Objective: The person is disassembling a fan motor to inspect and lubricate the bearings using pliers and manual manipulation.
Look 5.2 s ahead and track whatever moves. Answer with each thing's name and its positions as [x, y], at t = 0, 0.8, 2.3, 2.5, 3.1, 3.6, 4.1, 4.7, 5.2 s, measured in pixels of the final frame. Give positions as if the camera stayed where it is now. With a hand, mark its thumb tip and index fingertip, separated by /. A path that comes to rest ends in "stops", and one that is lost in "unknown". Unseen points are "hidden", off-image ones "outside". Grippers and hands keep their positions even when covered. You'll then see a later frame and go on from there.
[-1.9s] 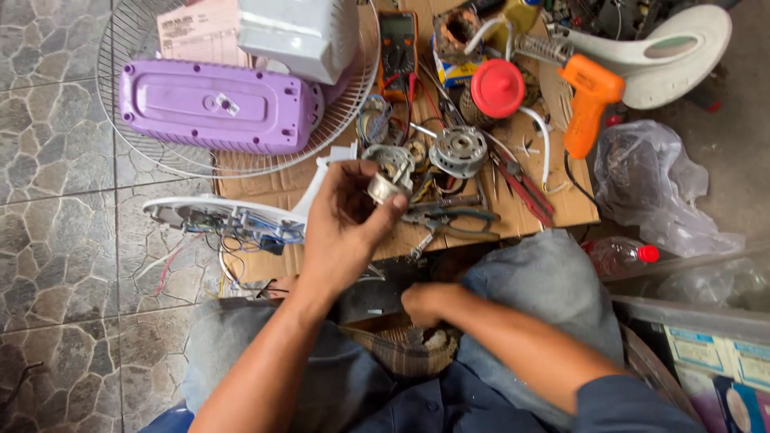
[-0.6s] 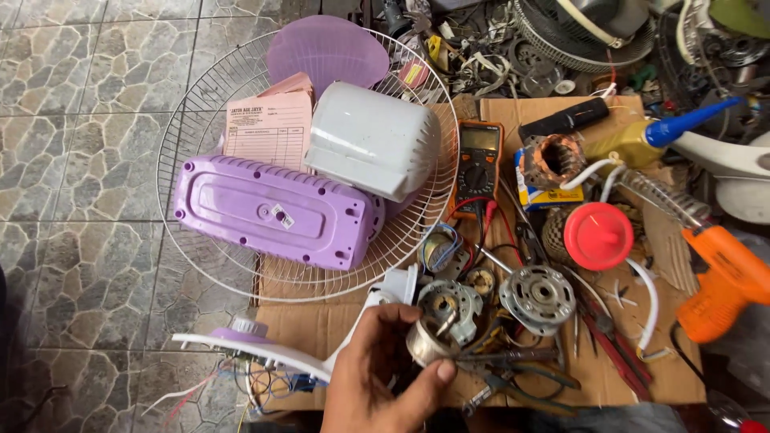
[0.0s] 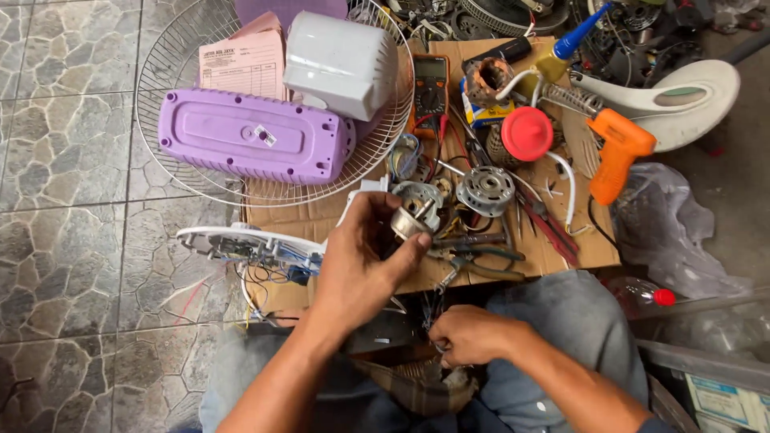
metal motor rotor with shaft: [408, 224] [418, 242] [439, 211] [441, 216] [426, 214] [435, 221] [442, 216] stops
gray plaid rag: [434, 327] [452, 263] [456, 256] [457, 256] [477, 241] [465, 243] [456, 261] stops
left hand: [422, 241]/[404, 209] [430, 262]/[416, 225] [443, 235]/[436, 201] [443, 242]/[439, 206] [436, 236]/[428, 211] [443, 243]/[431, 209] [454, 247]/[438, 187] [452, 242]/[438, 212] [453, 248]/[441, 208]
right hand: [449, 363]/[456, 354] [453, 239]/[451, 228] [468, 192]/[457, 218] [466, 194]/[459, 216] [516, 185]/[493, 192] [491, 195]/[467, 203] [462, 209]/[454, 217] [461, 217]/[458, 219] [469, 208]/[459, 225]

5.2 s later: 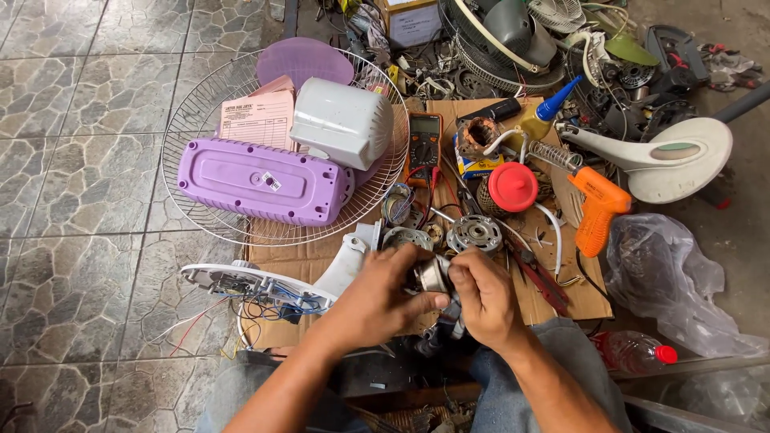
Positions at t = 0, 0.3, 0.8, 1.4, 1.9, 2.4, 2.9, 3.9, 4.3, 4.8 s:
metal motor rotor with shaft: [432, 275] [434, 270] [432, 267] [433, 262] [423, 257] [415, 244] [413, 248] [407, 242] [412, 255] [414, 256]
gray plaid rag: [448, 320] [446, 317] [443, 313] [443, 308] [441, 308] [446, 314] [442, 306] [464, 276] [461, 282] [447, 287]
left hand: [440, 305]/[430, 261] [434, 279]/[435, 252] [433, 265]/[437, 246] [432, 263]/[441, 245] [422, 268]/[425, 233] [420, 246]/[419, 222] [416, 250]/[414, 222] [415, 264]/[402, 221] [414, 269]/[414, 230] [410, 255]/[420, 227]
right hand: [456, 264]/[448, 278] [459, 257]/[445, 274] [455, 256]/[440, 272] [451, 263]/[439, 279] [444, 247]/[436, 262] [436, 234]/[427, 248] [435, 238]/[424, 255] [491, 222]/[474, 230] [481, 225]/[464, 228] [451, 252]/[431, 225]

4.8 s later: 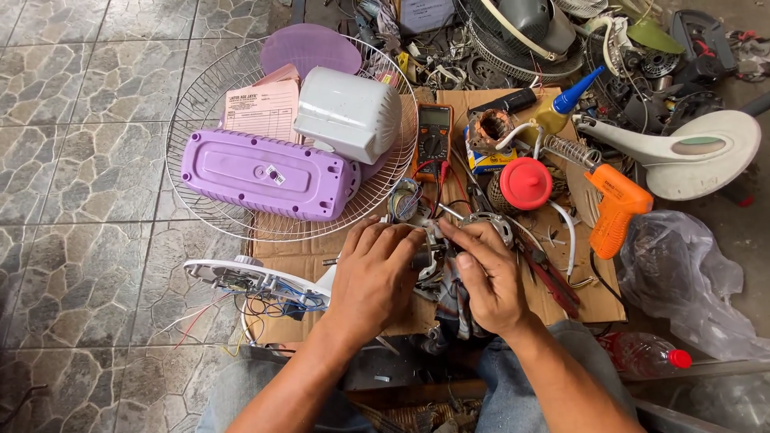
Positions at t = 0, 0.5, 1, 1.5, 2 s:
gray plaid rag: [454, 291] [459, 295] [448, 296] [446, 300] [439, 306]
left hand: [416, 256]/[426, 227] [422, 276]/[431, 234] [417, 274]/[427, 236] [432, 247]/[441, 234] [418, 277]/[426, 243]
right hand: [459, 254]/[438, 225] [443, 266]/[451, 247] [449, 256]/[444, 246] [452, 252]/[438, 254] [445, 263]/[438, 262]

